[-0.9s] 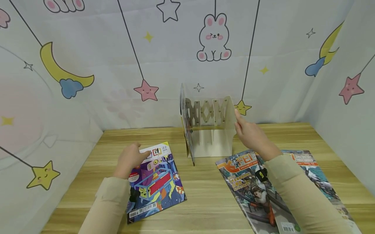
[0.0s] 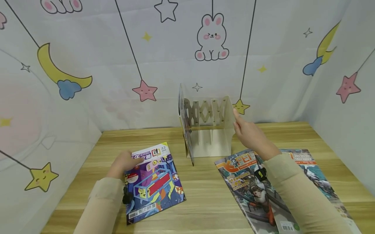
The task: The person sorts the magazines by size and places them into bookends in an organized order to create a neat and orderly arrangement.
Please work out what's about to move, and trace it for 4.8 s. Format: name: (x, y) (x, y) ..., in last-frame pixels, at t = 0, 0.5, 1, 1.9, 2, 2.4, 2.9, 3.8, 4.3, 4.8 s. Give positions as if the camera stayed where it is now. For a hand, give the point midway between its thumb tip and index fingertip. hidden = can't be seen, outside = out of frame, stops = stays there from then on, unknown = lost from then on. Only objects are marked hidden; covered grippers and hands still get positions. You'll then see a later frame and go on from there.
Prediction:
left hand: (137, 158) (135, 157) (131, 151) (122, 149) (123, 148) (124, 148) (124, 147) (122, 141) stops

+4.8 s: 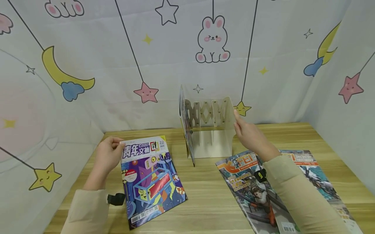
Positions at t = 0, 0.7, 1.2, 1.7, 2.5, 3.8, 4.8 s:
left hand: (122, 141) (121, 141) (121, 141) (120, 143) (119, 145) (120, 151) (119, 155)

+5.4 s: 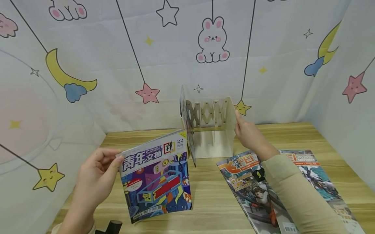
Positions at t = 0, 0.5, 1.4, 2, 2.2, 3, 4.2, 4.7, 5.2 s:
purple illustrated magazine: (157, 177) (160, 176) (171, 169) (181, 161) (182, 161) (186, 154) (189, 142) (191, 139) (193, 136)
left hand: (122, 154) (125, 154) (135, 152) (148, 150) (150, 149) (158, 142) (169, 129) (176, 127) (183, 123)

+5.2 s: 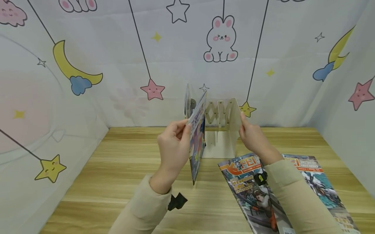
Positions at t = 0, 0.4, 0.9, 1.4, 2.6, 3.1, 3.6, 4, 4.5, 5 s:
purple illustrated magazine: (197, 136) (197, 136) (193, 132) (197, 134) (197, 135) (193, 133) (196, 128) stops
left hand: (187, 122) (186, 119) (180, 116) (185, 122) (186, 132) (179, 127) (184, 124) (186, 123) (189, 139) (193, 155)

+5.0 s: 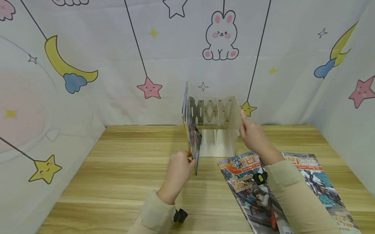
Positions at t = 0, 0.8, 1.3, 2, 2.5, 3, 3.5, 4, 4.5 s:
left hand: (191, 158) (191, 164) (192, 164) (191, 164) (190, 160) (189, 160) (186, 157) (182, 147) (179, 133)

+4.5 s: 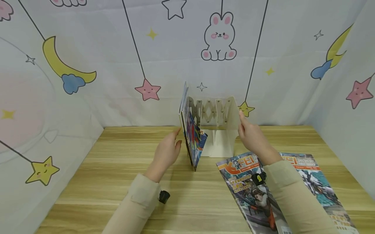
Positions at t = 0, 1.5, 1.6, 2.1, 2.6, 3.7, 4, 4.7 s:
left hand: (177, 133) (181, 125) (181, 124) (182, 122) (182, 120) (181, 116) stops

